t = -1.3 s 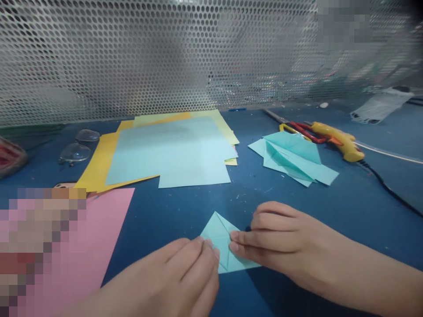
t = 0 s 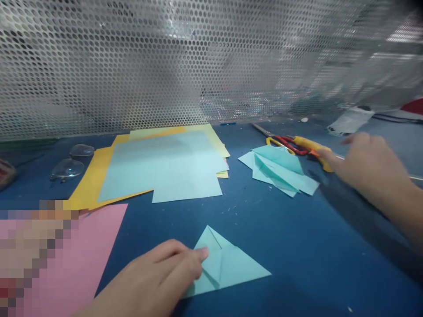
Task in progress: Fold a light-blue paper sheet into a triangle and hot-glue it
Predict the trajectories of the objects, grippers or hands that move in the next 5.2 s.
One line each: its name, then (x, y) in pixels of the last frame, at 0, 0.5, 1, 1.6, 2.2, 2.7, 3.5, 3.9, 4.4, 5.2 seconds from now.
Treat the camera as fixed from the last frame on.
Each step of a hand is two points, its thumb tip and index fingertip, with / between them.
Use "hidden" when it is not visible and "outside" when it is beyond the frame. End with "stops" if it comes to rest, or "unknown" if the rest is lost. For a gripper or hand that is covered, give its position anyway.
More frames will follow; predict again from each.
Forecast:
light-blue folded paper triangle: (216, 261) (216, 260) (213, 238) (212, 237) (212, 240) (211, 241) (210, 237) (210, 236) (211, 236) (210, 240)
yellow hot glue gun: (316, 149) (328, 141) (315, 139) (255, 210) (247, 212) (249, 213) (258, 217) (260, 218) (257, 213) (250, 217)
right hand: (318, 142)/(325, 135) (315, 152)/(315, 150) (296, 162)/(293, 165) (263, 212)/(269, 214) (264, 212)/(274, 222) (266, 213)/(276, 223) (261, 212)/(270, 213) (263, 211)/(271, 213) (264, 209)/(270, 212) (263, 212)/(266, 216)

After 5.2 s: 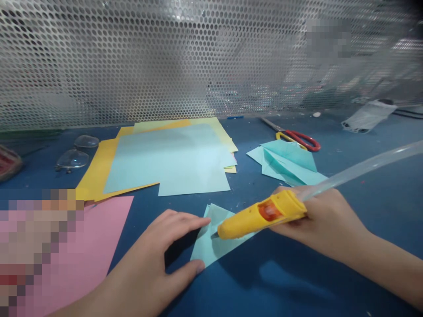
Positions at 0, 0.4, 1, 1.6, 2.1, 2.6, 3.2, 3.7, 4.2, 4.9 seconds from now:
yellow hot glue gun: (266, 213) (262, 212) (269, 214) (279, 219) (281, 207) (283, 217) (290, 217) (286, 204) (282, 209) hidden
right hand: (274, 209)/(276, 212) (271, 206)/(276, 212) (271, 208)/(279, 210) (274, 211)/(284, 210) (275, 205)/(285, 205) (273, 203)/(287, 207) (275, 203)/(290, 209) (278, 197)/(286, 200) (274, 199)/(280, 204) unknown

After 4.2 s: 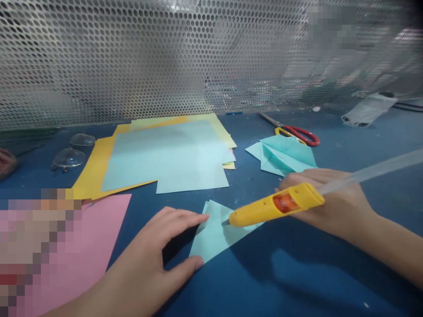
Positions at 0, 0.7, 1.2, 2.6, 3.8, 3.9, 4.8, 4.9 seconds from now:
light-blue folded paper triangle: (218, 228) (219, 229) (218, 229) (225, 233) (227, 237) stops
yellow hot glue gun: (280, 204) hidden hidden hidden (334, 153) stops
left hand: (193, 251)/(208, 222) (193, 249)/(207, 221) (193, 249)/(210, 222) (191, 245)/(209, 243) (183, 255)/(220, 238) (182, 260)/(220, 242) (209, 279)/(228, 254) (220, 286)/(227, 257)

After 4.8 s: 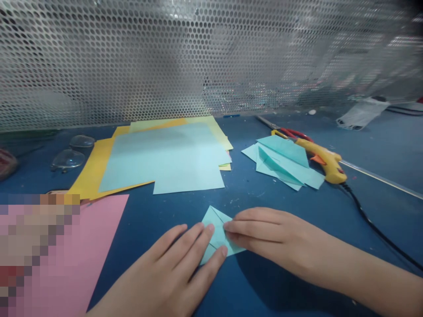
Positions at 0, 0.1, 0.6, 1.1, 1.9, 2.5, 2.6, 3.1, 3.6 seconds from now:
light-blue folded paper triangle: (219, 236) (220, 235) (220, 234) (217, 233) (219, 236) (273, 142) (281, 141) (279, 155) (281, 155)
left hand: (200, 277)/(221, 253) (211, 283)/(220, 256) (194, 267)/(223, 253) (208, 280)/(223, 258) (204, 300)/(225, 262) (169, 220)/(178, 195) (169, 217)/(175, 194) (156, 202)/(162, 183) (160, 219)/(174, 203)
right hand: (244, 245)/(227, 242) (244, 244)/(228, 243) (245, 239)/(229, 244) (246, 252)/(219, 244) (233, 253)/(218, 249) (289, 162)/(274, 161) (299, 153)/(287, 151) (281, 164)/(284, 160) (274, 165)/(268, 168)

